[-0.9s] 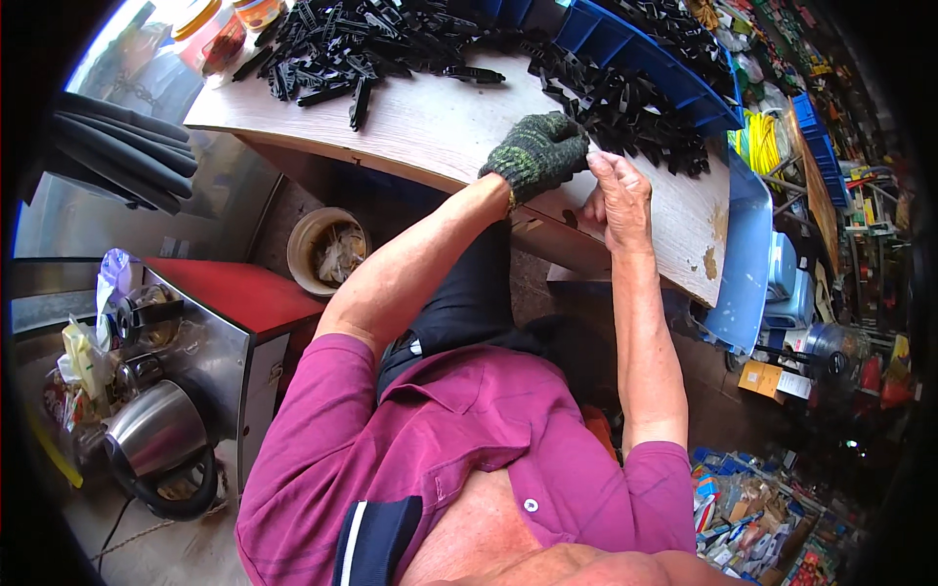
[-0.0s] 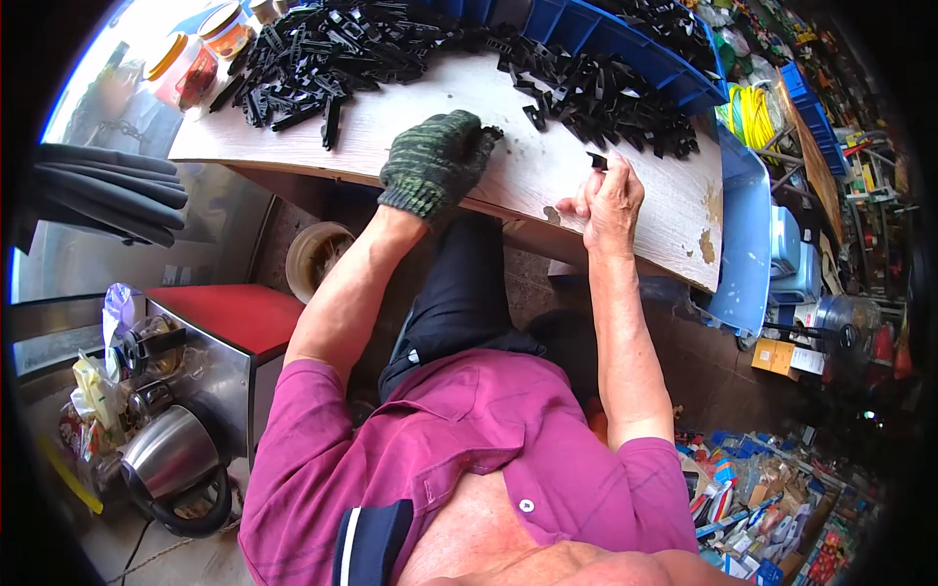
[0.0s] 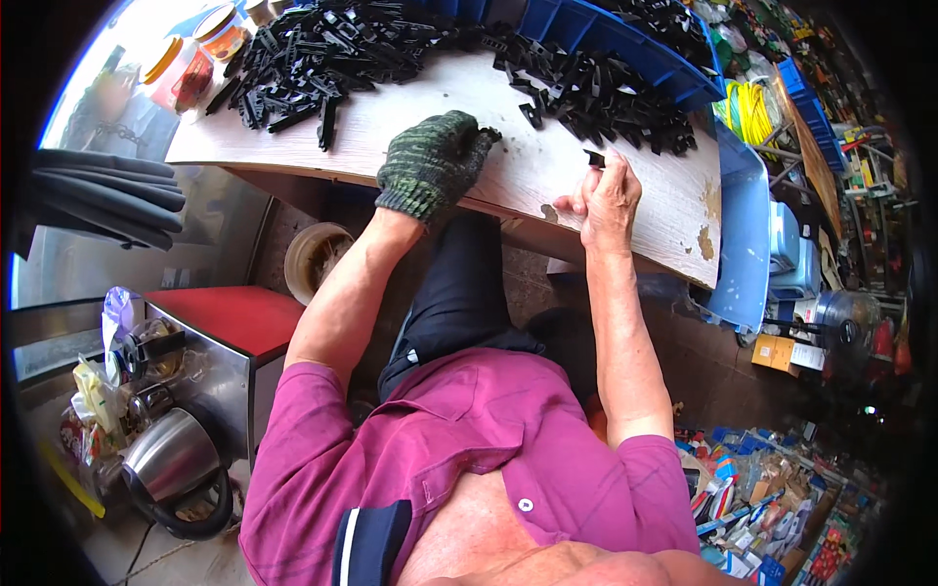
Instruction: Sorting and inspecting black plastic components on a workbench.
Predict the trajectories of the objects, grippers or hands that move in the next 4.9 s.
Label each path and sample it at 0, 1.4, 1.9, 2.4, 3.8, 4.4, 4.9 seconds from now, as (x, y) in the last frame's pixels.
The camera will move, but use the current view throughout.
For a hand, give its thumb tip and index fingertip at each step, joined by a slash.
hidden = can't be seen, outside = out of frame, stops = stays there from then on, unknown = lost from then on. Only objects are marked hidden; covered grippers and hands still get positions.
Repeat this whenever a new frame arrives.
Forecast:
long black plastic piece: (490, 135) (583, 169) (597, 179) hidden hidden hidden hidden
black plastic clip with square hole: (531, 116) (531, 116) (531, 116) (531, 116) hidden (580, 171) (585, 168)
long black plastic piece: (327, 123) (327, 123) (327, 123) (327, 123) (327, 123) (340, 119) (351, 116)
left hand: (485, 138)/(478, 131) (571, 158)/(572, 167) (582, 168)/(584, 168) (583, 172)/(583, 168) (575, 156)/(571, 140) (363, 120)/(338, 111) (352, 116)/(326, 119)
right hand: (614, 146)/(595, 169) (616, 158)/(602, 177) (615, 164)/(604, 185) (608, 160)/(602, 185) (590, 149)/(579, 152) (597, 153)/(586, 175) (603, 149)/(589, 173)

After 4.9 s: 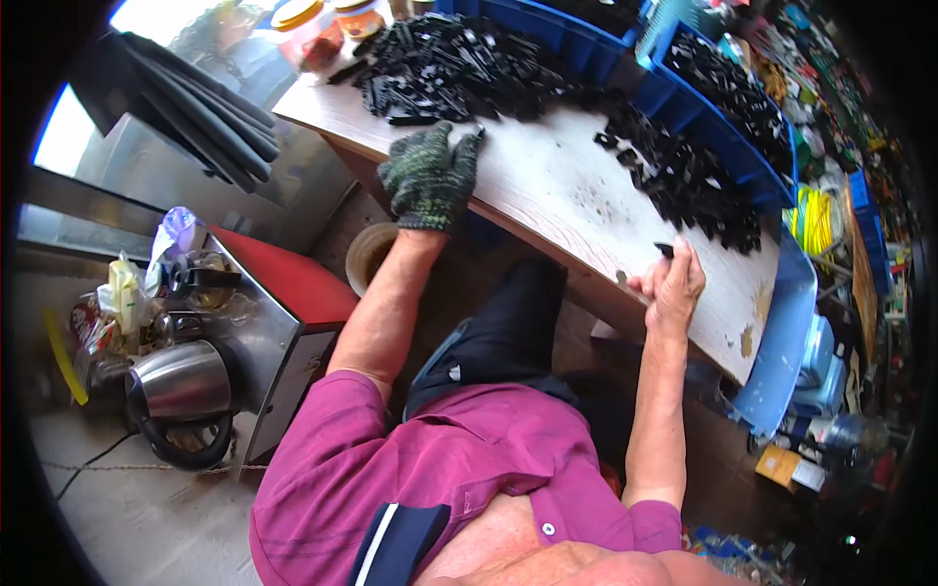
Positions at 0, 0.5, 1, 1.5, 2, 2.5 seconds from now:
black plastic clip with square hole: (665, 251) (676, 258) (678, 256) (679, 267) (672, 264) (712, 268)
long black plastic piece: (475, 138) (526, 177) (661, 261) (664, 268) (651, 260) (699, 263)
black plastic clip with square hole: (605, 141) (605, 141) (605, 141) (605, 141) (615, 149) (624, 158)
left hand: (474, 138)/(448, 132) (523, 190)/(508, 184) (645, 251)/(646, 247) (658, 245)/(659, 228) (625, 173)/(621, 153) (601, 154)/(593, 150)
right hand: (683, 237)/(666, 255) (691, 247)/(674, 267) (696, 251)/(673, 262) (690, 260)/(673, 272) (686, 257)/(672, 273) (720, 262)/(701, 270)

